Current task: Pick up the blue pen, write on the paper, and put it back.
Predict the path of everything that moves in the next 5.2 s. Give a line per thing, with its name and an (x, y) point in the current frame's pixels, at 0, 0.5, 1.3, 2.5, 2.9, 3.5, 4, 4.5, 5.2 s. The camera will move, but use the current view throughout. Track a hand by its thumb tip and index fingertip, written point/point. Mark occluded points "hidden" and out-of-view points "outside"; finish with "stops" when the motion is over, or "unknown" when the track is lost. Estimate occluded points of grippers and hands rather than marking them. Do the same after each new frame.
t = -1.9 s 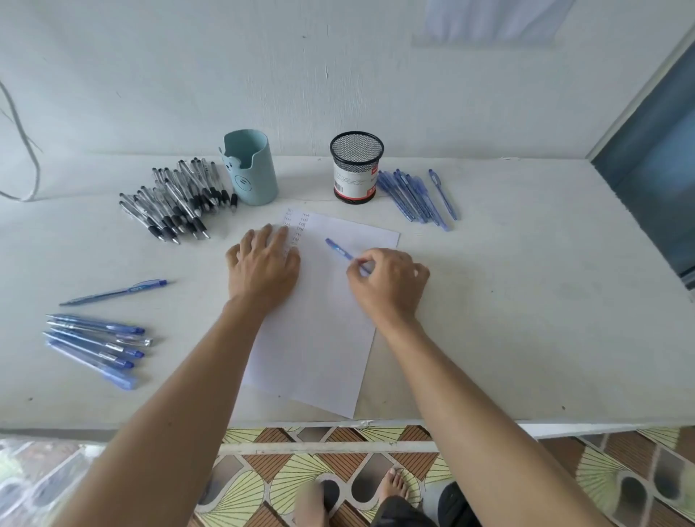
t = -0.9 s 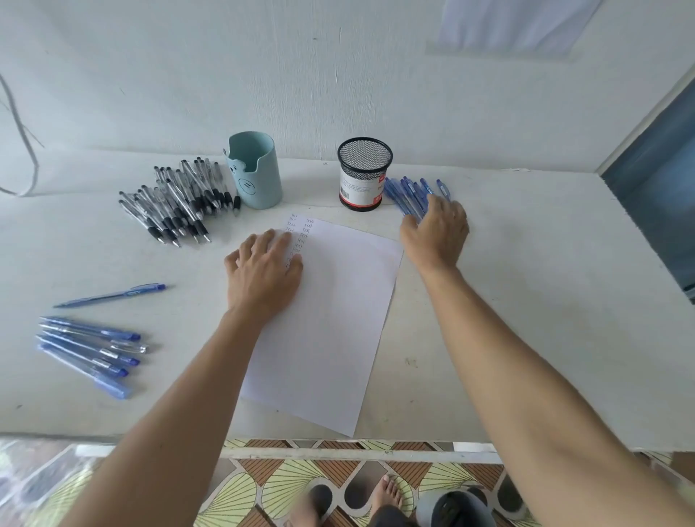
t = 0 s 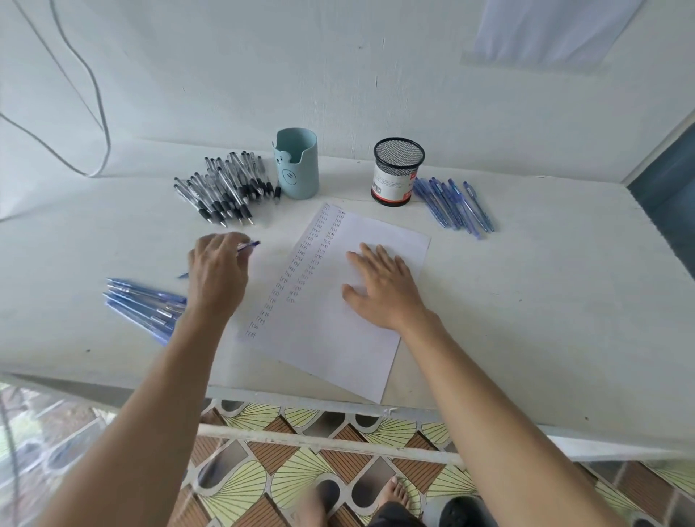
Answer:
blue ballpoint pen: (219, 260) (249, 262) (248, 271) (261, 271) (263, 271) (262, 267) (300, 260) (338, 275) (377, 256)
left hand: (245, 250)/(242, 242) (222, 227)/(249, 257) (290, 261)/(278, 266) (272, 290)/(269, 287) (274, 291)/(269, 288) (261, 238)/(276, 246) (305, 253)/(313, 253) (322, 242)/(319, 243) (308, 246)/(298, 227)
right hand: (347, 283)/(352, 249) (348, 278)/(349, 250) (350, 278)/(350, 250) (350, 278)/(351, 250) (350, 278)/(351, 250) (350, 277)/(351, 250) (352, 277)/(354, 248) (380, 269)/(374, 256) (377, 242)/(379, 246)

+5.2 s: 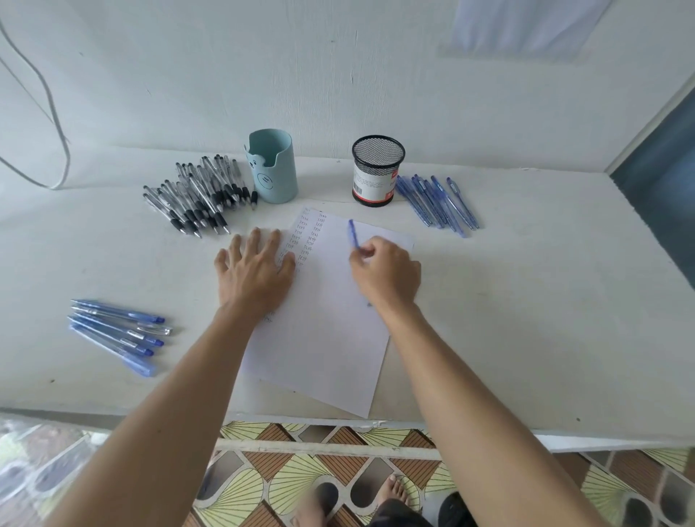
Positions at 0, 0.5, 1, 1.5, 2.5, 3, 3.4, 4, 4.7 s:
blue ballpoint pen: (359, 261) (443, 188) hidden hidden hidden hidden hidden hidden hidden
blue ballpoint pen: (119, 311) (119, 311) (119, 311) (119, 311) (210, 270) (218, 286) (226, 293) (226, 291) (231, 291)
left hand: (288, 254)/(277, 233) (288, 254)/(277, 233) (288, 256)/(276, 234) (237, 258)/(249, 247) (213, 250)/(232, 260) (222, 251)/(239, 239) (266, 289)/(256, 297) (243, 306)/(230, 303) (248, 306)/(233, 305)
right hand: (360, 247)/(362, 250) (450, 193)/(446, 187) (413, 213)/(424, 199) (328, 291)/(334, 262) stops

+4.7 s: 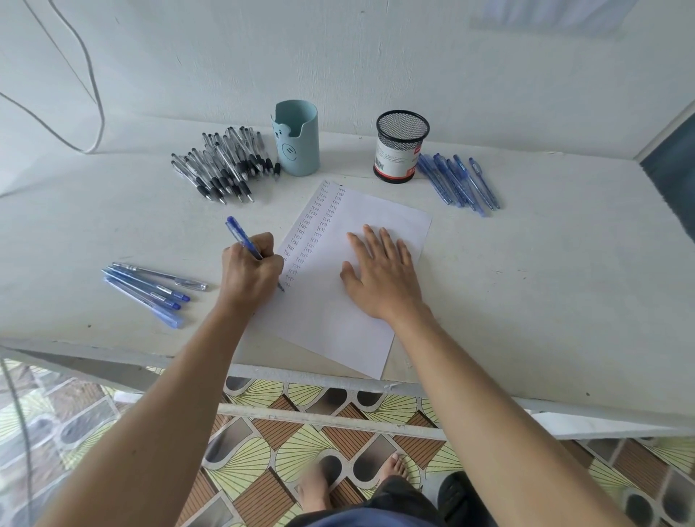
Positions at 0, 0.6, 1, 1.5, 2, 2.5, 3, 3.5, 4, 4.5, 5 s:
blue ballpoint pen: (255, 252) (262, 247) (309, 238) (349, 255) (408, 215) (466, 180) hidden hidden hidden hidden hidden
clear gel pen: (161, 276) (161, 276) (161, 276) (161, 276) (161, 276) (161, 276) (161, 276) (192, 267) (232, 255) (296, 263) (288, 250)
clear pen cap: (193, 285) (193, 285) (193, 285) (193, 285) (193, 285) (193, 285) (193, 285) (217, 252) (248, 209) (317, 245) (343, 249)
left hand: (270, 269)/(256, 266) (273, 219)/(261, 219) (316, 214)/(315, 239) (311, 215)/(302, 201) (312, 227)/(300, 203) (312, 229)/(300, 205) (301, 227)/(291, 202) (196, 279)/(207, 266) (256, 222)/(241, 200) (323, 251)/(308, 244) (306, 247)/(292, 237)
right hand: (349, 262)/(354, 229) (350, 264)/(360, 229) (369, 248)/(370, 224) (367, 241)/(374, 229) (408, 217)/(404, 215) (461, 173)/(462, 178) (349, 239)/(348, 220) (320, 268)/(325, 239) (325, 265)/(326, 236) (361, 259)/(350, 235) (327, 253)/(328, 250)

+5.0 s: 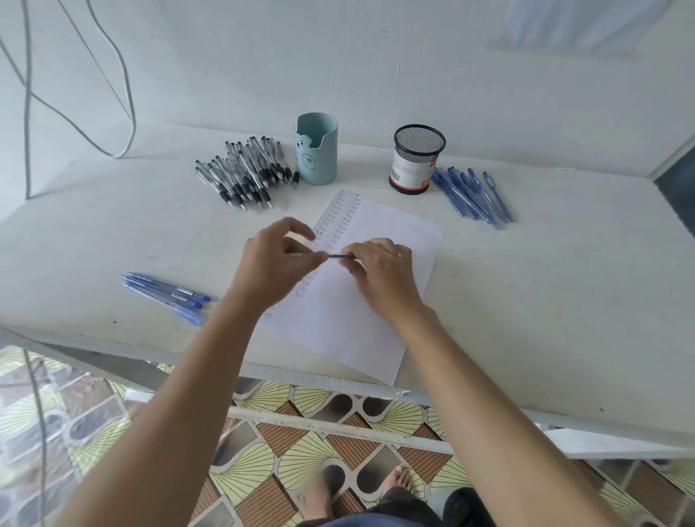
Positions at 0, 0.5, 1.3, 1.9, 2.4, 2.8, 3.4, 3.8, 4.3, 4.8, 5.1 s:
clear gel pen: (308, 255) (315, 243) (262, 259) (262, 262) (268, 263) (270, 263) (260, 263) (305, 254) (326, 259) (346, 239) (369, 251)
clear pen cap: (361, 256) (357, 265) (390, 258) (397, 258) (397, 258) (397, 258) (389, 258) (384, 254) (377, 259) (369, 230) (381, 229)
left hand: (325, 253)/(312, 243) (326, 230)/(335, 251) (301, 255)/(286, 262) (281, 280)/(269, 273) (284, 280)/(277, 279) (285, 282)/(277, 278) (293, 241)/(283, 247) (310, 251)/(314, 255) (328, 259)/(333, 265) (350, 241)/(354, 240) (352, 256)/(372, 252)
right hand: (344, 260)/(345, 257) (345, 263)/(346, 274) (383, 264)/(382, 240) (335, 290)/(334, 259) (335, 291)/(335, 259) (334, 292)/(333, 262) (387, 273)/(384, 242) (386, 254)/(382, 253) (373, 260)/(367, 255) (400, 257)/(406, 227) (415, 260)/(423, 238)

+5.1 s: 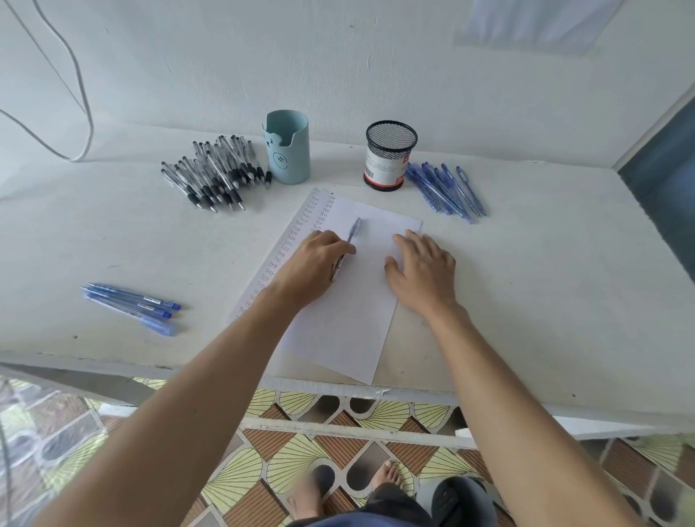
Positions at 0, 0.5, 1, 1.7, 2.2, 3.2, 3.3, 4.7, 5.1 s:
clear gel pen: (344, 250) (348, 254) (398, 212) (466, 189) stops
clear pen cap: (355, 227) (359, 227) (384, 191) (459, 171) (447, 173) stops
blue ballpoint pen: (129, 302) (129, 302) (129, 302) (129, 302) (129, 302) (213, 224) (225, 243) (226, 275) (228, 275)
left hand: (327, 255)/(347, 251) (311, 235)/(306, 213) (312, 238)/(307, 221) (307, 241)/(309, 221) (275, 232)/(286, 218) (213, 229)/(215, 222) (207, 209)/(213, 205) (245, 291)/(229, 288) (246, 292)/(230, 286)
right hand: (391, 257)/(398, 234) (358, 240)/(369, 238) (398, 212)/(401, 218) (457, 184)/(457, 183) (321, 268)/(321, 247) (320, 276)/(319, 245) (320, 276)/(320, 246) (315, 281)/(321, 246) (315, 281)/(321, 246)

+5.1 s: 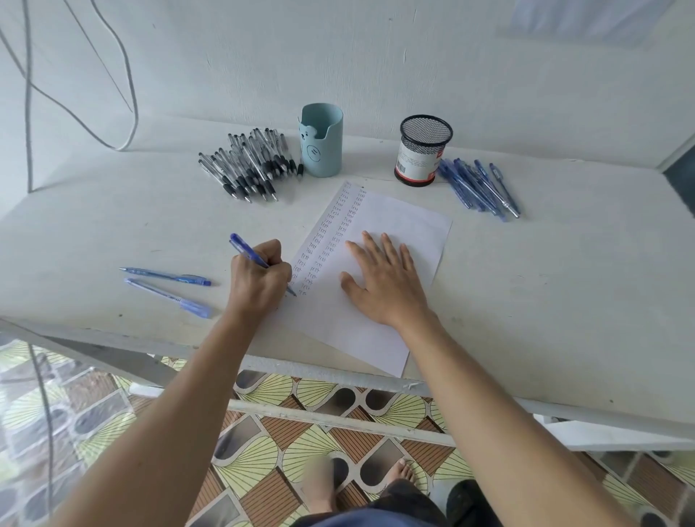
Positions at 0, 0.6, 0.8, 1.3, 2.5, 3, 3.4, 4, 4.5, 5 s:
blue ballpoint pen: (263, 263) (266, 265) (269, 264) (277, 259) (380, 257) (448, 218) (506, 176) (508, 187) stops
blue ballpoint pen: (167, 276) (167, 276) (167, 276) (167, 276) (167, 276) (167, 276) (167, 276) (167, 276) (167, 276) (190, 269)
left hand: (279, 280)/(265, 273) (283, 281)/(269, 275) (285, 281)/(271, 277) (280, 223)/(284, 228) (345, 222)/(341, 202) (346, 221)/(341, 202) (345, 222)/(340, 203) (344, 223)/(339, 205) (235, 257)/(244, 236) (209, 262)/(207, 252)
right hand: (345, 273)/(352, 238) (345, 273)/(352, 238) (345, 273)/(352, 237) (382, 260)/(375, 237) (380, 234)/(414, 236) (450, 214)/(447, 215) (511, 185)/(506, 173) (437, 209)/(434, 198) (375, 260)/(376, 235) (376, 261)/(378, 234)

